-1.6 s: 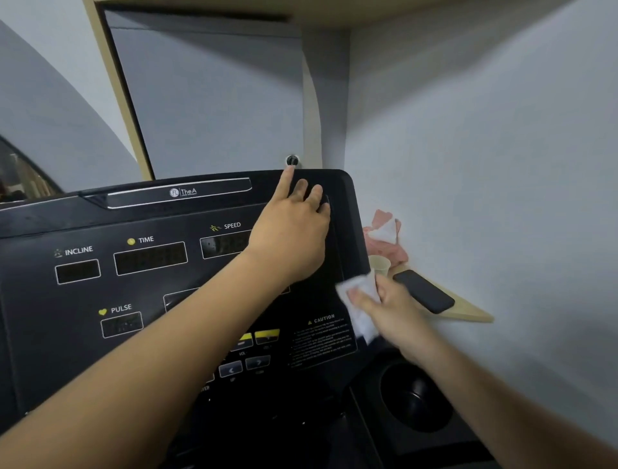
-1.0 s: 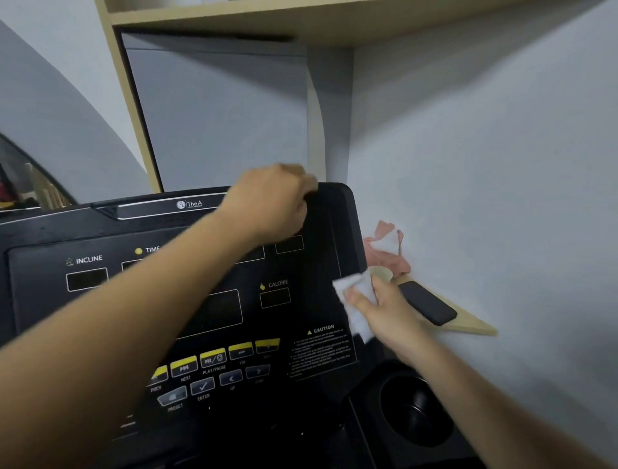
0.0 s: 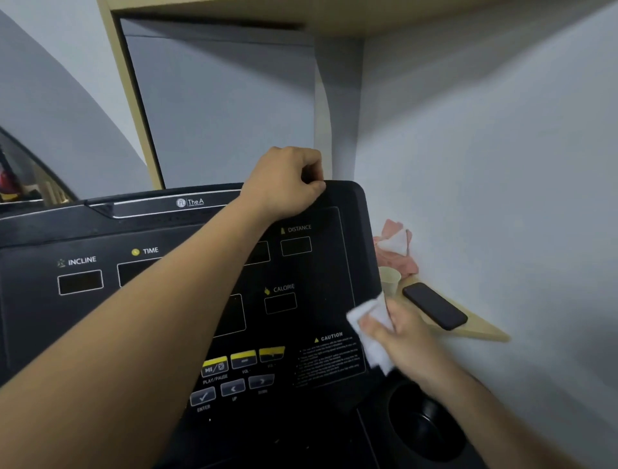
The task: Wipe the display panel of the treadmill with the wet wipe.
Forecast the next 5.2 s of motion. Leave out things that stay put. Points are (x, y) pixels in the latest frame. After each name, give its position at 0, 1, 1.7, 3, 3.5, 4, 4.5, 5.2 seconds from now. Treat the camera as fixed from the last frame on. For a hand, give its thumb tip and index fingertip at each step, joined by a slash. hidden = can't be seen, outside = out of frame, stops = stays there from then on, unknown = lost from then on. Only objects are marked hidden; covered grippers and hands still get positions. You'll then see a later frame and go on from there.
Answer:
white wet wipe: (372, 331) (372, 333) (376, 341) (282, 202) (274, 205) (125, 226) outside outside
left hand: (319, 180)/(317, 183) (315, 180)/(319, 184) (316, 180)/(317, 181) (235, 140)/(245, 154) (104, 156)/(116, 186) (54, 117)/(105, 158) outside outside
right hand: (361, 317)/(360, 317) (361, 307)/(360, 309) (377, 336)/(373, 338) (270, 168)/(298, 195) (264, 171)/(272, 189) (78, 192)/(133, 200) outside (18, 184)/(31, 204)

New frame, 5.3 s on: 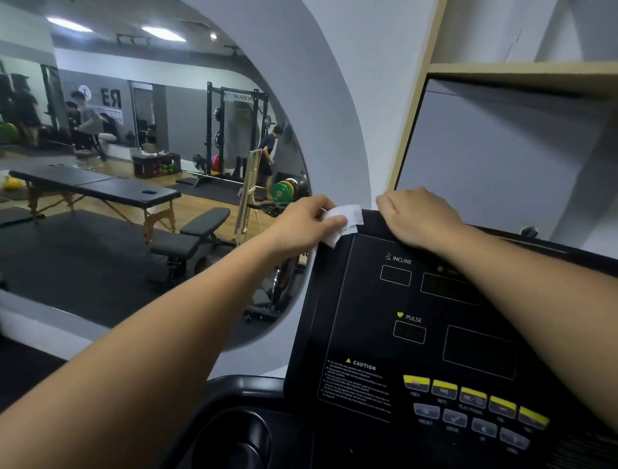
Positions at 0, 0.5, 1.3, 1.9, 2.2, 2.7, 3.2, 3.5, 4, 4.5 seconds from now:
white wet wipe: (344, 221) (336, 219) (368, 220) (351, 226) (352, 198) (309, 320) (334, 241) (305, 345) (326, 267) (325, 263)
left hand: (343, 216)/(337, 219) (363, 217)/(344, 218) (365, 171)/(361, 188) (352, 199)/(341, 214) (362, 193)/(345, 197) (322, 307)/(328, 329) (351, 227)/(340, 254) (324, 340)/(309, 363) (342, 255)/(335, 282) (344, 248)/(336, 263)
right hand: (389, 199)/(398, 220) (387, 193)/(387, 212) stops

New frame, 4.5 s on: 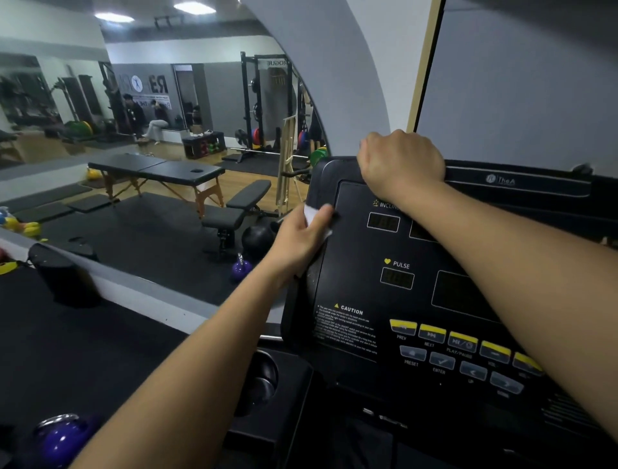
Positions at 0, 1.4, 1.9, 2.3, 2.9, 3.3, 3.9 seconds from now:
white wet wipe: (313, 216) (297, 297) (315, 262) (303, 331) (301, 329) (291, 319) (315, 347)
left hand: (332, 199)/(324, 215) (316, 279)/(312, 296) (302, 229)/(315, 245) (299, 313)/(300, 337) (297, 306)/(305, 329) (288, 304)/(303, 305) (334, 335)/(336, 340)
right hand: (373, 137)/(378, 153) (380, 141)/(383, 143) (381, 145)/(383, 147) (380, 142)/(381, 143) stops

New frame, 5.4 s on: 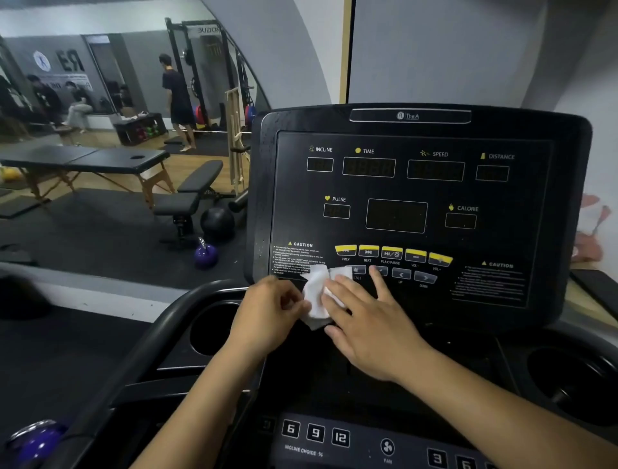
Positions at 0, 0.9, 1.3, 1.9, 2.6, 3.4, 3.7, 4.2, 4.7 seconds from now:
white wet wipe: (323, 293) (303, 241) (299, 220) (275, 271) (271, 274) (272, 225) (272, 159) (288, 126) (302, 227)
left hand: (307, 297)/(301, 300) (285, 248)/(270, 245) (256, 227)/(248, 220) (252, 245)/(273, 247) (250, 248)/(269, 251) (248, 243)/(270, 245) (250, 244)/(265, 242) (229, 210)/(257, 211) (237, 218)/(247, 216)
right hand: (330, 328)/(331, 295) (322, 247)/(309, 220) (306, 247)/(290, 219) (302, 291)/(265, 269) (291, 287)/(254, 271) (282, 233)/(258, 205) (267, 188)/(257, 154) (291, 157)/(283, 122) (317, 256)/(297, 225)

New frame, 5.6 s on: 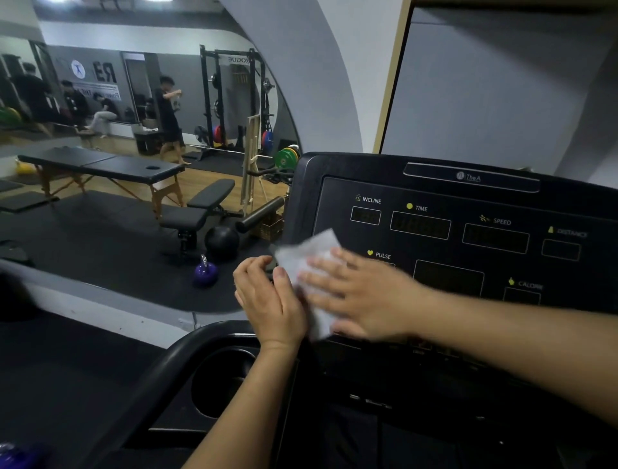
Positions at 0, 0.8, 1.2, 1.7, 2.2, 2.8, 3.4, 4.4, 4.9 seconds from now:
white wet wipe: (314, 278) (342, 166) (312, 305) (316, 316) (325, 218) (335, 177) (343, 172) (358, 322) (388, 358)
left hand: (274, 270)/(272, 260) (278, 270)/(275, 262) (273, 270)/(272, 262) (275, 270)/(273, 263) (276, 271)/(275, 263) (278, 271)/(276, 264) (278, 271)/(278, 265) (284, 271)/(278, 263) (287, 276)/(283, 256)
right hand: (330, 307)/(311, 269) (337, 210)/(331, 167) (329, 319)/(311, 287) (335, 349)/(318, 316) (326, 272)/(317, 231) (334, 227)/(328, 182) (337, 217)/(336, 175) (386, 330)/(366, 292) (419, 417)/(392, 363)

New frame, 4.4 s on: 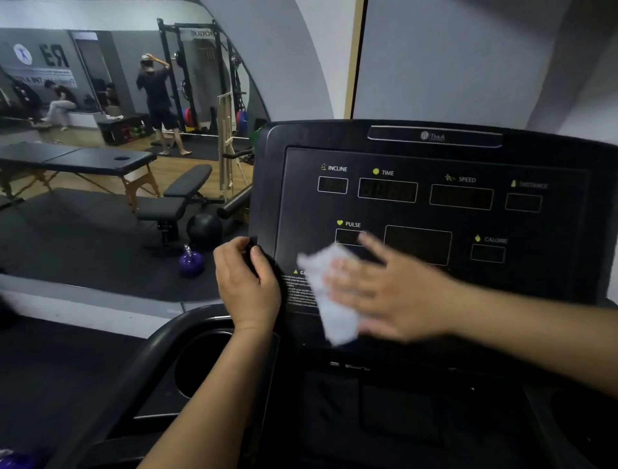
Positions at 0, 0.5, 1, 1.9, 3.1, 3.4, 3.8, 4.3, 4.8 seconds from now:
white wet wipe: (332, 292) (364, 324) (391, 309) (542, 197) (575, 234) (507, 347) (598, 267) (582, 308) (594, 347)
left hand: (254, 249)/(249, 242) (258, 254)/(252, 234) (264, 261)/(270, 233) (401, 313)/(411, 294) (402, 314)/(411, 296) (402, 311)/(410, 295) (404, 311)/(408, 297) stops
right hand: (360, 297)/(339, 263) (395, 375)/(369, 328) (402, 364)/(388, 308) (539, 231)/(548, 180) (579, 266)/(589, 222) (520, 396)/(510, 342) (597, 283)/(586, 305) (559, 303)/(557, 292) outside/(562, 309)

